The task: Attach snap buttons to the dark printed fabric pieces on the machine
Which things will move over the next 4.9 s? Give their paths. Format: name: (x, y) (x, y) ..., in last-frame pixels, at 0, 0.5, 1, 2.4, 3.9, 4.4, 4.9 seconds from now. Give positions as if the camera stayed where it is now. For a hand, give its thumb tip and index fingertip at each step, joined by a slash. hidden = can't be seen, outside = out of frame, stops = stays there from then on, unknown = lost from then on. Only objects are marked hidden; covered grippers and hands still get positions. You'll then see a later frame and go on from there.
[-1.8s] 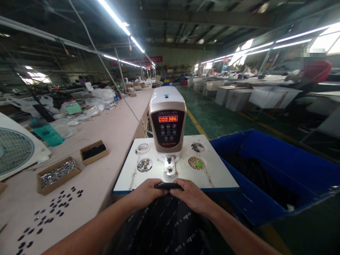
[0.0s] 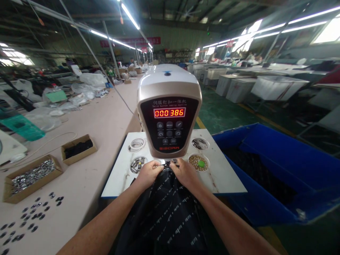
dark printed fabric piece: (165, 211) (165, 211) (168, 211) outside hidden hidden hidden
left hand: (165, 167)/(162, 169) (164, 167)/(161, 168) (162, 164)/(161, 168) (163, 230)/(173, 209) unknown
right hand: (171, 163)/(171, 163) (172, 163)/(172, 163) (172, 160)/(171, 163) (185, 243)/(186, 238) unknown

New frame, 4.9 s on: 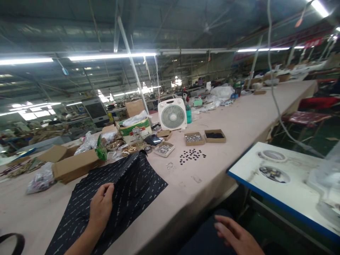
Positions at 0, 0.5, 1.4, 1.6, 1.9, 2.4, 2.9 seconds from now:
dark printed fabric piece: (117, 198) (185, 224) outside (287, 235) outside outside outside
left hand: (113, 186)/(114, 187) (178, 220)/(177, 202) (253, 215)/(254, 218) (241, 196)/(243, 196) outside outside (217, 240)/(224, 250)
right hand: (212, 217)/(206, 213) (213, 213)/(209, 210) outside outside outside outside outside

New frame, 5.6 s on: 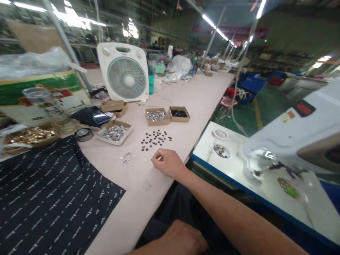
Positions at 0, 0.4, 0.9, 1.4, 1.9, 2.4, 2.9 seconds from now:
small silver snap part: (154, 161) outside outside outside outside hidden hidden
right hand: (156, 161)/(155, 164) outside/(220, 254) outside outside outside outside outside

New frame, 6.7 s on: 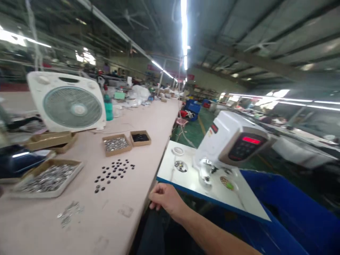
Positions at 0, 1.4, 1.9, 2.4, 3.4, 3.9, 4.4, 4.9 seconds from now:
dark printed fabric piece: hidden hidden hidden (219, 250) (220, 220) (219, 205) (214, 198) (213, 198)
black snap button cap: (151, 198) (213, 172) hidden hidden hidden hidden hidden hidden
right hand: (150, 198)/(153, 197) (217, 172)/(214, 172) (219, 176)/(219, 179) outside/(212, 247) (220, 194)/(214, 198) (216, 180)/(214, 185) (211, 175)/(209, 177) (210, 176)/(209, 178)

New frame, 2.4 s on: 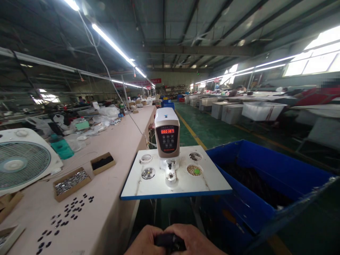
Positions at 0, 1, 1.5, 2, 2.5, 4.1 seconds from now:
dark printed fabric piece: (169, 243) (173, 211) (176, 196) (175, 190) stops
left hand: (173, 254)/outside (171, 190)/(173, 192) (172, 178)/(173, 180) (170, 173)/(170, 175) (170, 173)/(168, 176) (167, 174)/(166, 175)
right hand: outside/(162, 243) (172, 185)/(171, 190) (173, 172)/(174, 177) (172, 169)/(171, 171) stops

